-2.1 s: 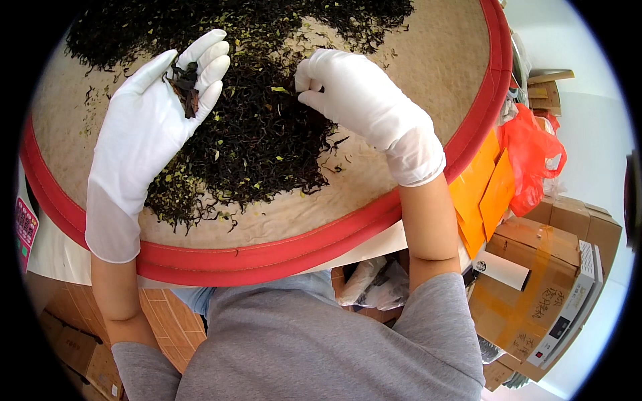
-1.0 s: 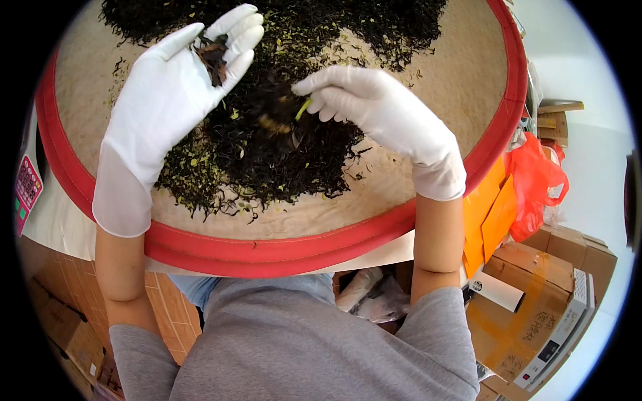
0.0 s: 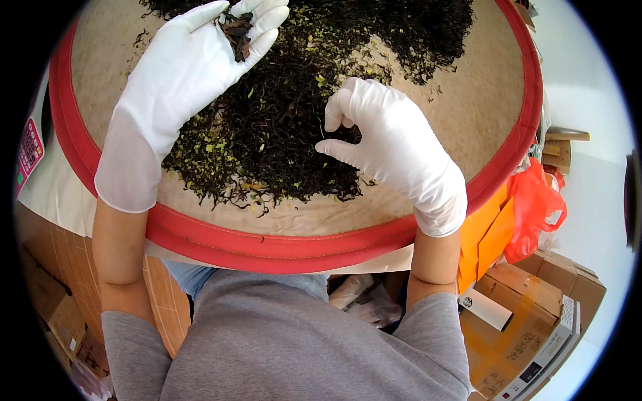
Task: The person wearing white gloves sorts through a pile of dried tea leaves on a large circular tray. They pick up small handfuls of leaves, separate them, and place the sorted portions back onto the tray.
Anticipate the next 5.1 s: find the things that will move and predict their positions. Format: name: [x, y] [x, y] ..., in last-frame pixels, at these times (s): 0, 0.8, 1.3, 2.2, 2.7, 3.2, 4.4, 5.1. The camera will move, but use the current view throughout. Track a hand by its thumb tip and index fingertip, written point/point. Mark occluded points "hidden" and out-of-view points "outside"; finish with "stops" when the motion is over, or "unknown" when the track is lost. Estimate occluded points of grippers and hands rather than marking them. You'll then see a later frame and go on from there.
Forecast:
small bunch of brown tea leaves and stems: [238, 34] [240, 34] [247, 41] [249, 50] [240, 40] stops
thin pale tea stem: [322, 130] [322, 126] [337, 108] [254, 23] [245, 16] hidden hidden hidden
left hand: [226, 6]/outside [231, 4]/outside [243, 6]/[281, 1] [242, 18]/[287, 11] [226, 11]/outside [229, 8]/outside [229, 7]/outside [223, 6]/outside
right hand: [327, 144]/[339, 126] [330, 136]/[341, 129] [351, 121]/[353, 113] [350, 118]/[334, 106] [364, 98]/[358, 87] [298, 117]/[289, 85] [342, 93]/[330, 80] [340, 76]/[336, 77]

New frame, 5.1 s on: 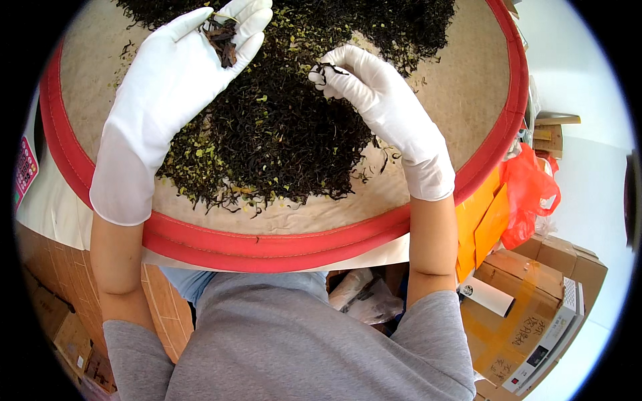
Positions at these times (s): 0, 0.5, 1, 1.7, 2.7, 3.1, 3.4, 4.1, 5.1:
small bunch of brown tea leaves and stems: [223, 41] [251, 68] [231, 52] [228, 51] [226, 61] [225, 66] [223, 53] [238, 59] [200, 33]
pile of dark dried tea leaves: [281, 140] [281, 140] [281, 140] [281, 140] [281, 140] [281, 140] [281, 140] [281, 140] [256, 144]
left hand: [206, 13]/outside [245, 30]/[290, 33] [220, 21]/[265, 12] [219, 21]/[262, 13] [293, 64]/[309, 68] [241, 25]/[267, 18] [227, 18]/[254, 8] [230, 28]/[245, 23] [182, 17]/outside
right hand: [324, 74]/[320, 75] [334, 59]/[317, 79] [354, 111]/[363, 107] [357, 123]/[359, 112] [309, 101]/[320, 88] [352, 82]/[352, 68] [325, 72]/[318, 62] [324, 58]/[317, 62] [240, 147]/[226, 80]

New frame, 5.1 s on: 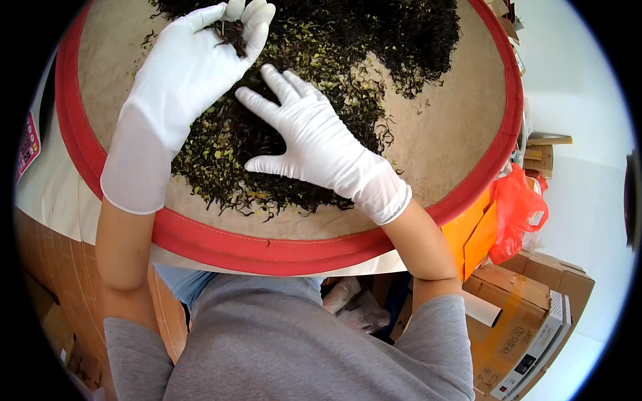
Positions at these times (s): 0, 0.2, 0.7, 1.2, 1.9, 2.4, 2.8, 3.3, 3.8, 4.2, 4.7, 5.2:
small bunch of brown tea leaves and stems: [232, 35] [232, 39] [232, 36] [229, 40] [229, 36] [228, 37] [231, 34] [228, 33] [212, 27] [214, 27] stops
pile of dark dried tea leaves: [271, 150] [264, 155] [295, 154] [295, 154] [295, 154] [268, 156] [278, 153] [277, 164] [283, 155] [268, 155] [263, 157] [259, 149]
left hand: [216, 15]/[241, 1] [218, 16]/[239, 5] [219, 14]/[239, 5] [217, 17]/[236, 8] [214, 14]/[233, 3] [217, 15]/[237, 7] [224, 12]/[232, 7] [225, 9]/[232, 5] outside outside outside [213, 4]/outside
right hand: [256, 152]/[249, 85] [274, 133]/[260, 105] [367, 102]/[360, 99] [380, 110]/[361, 104] [346, 101]/[345, 91] [292, 169]/[282, 106] [323, 131]/[333, 62] [316, 130]/[293, 108] [357, 108]/[357, 85] [324, 195]/[329, 136] [323, 105]/[331, 42] [324, 226]/[297, 195]

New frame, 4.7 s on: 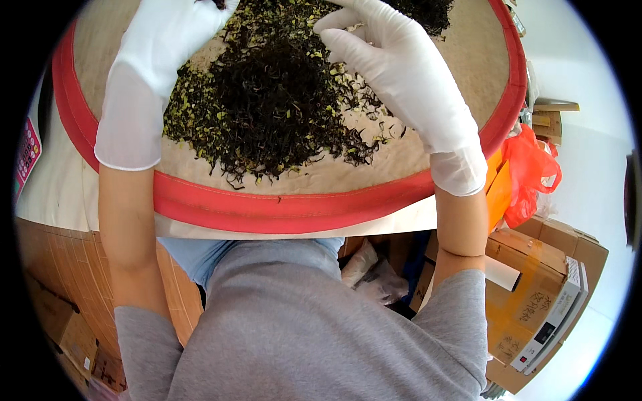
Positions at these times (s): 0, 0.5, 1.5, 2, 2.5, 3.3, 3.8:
small bunch of brown tea leaves and stems: outside outside [223, 1] [221, 2] [237, 11] [225, 2] [221, 3]
twisted dark tea leaf: hidden hidden [278, 47] [291, 28] [283, 20] hidden hidden
right hand: [326, 45]/outside [337, 177]/[307, 145] [275, 39]/[275, 44] [301, 8]/[255, 36] [295, 18]/[270, 27] [304, 60]/[293, 25] [328, 57]/[316, 24]

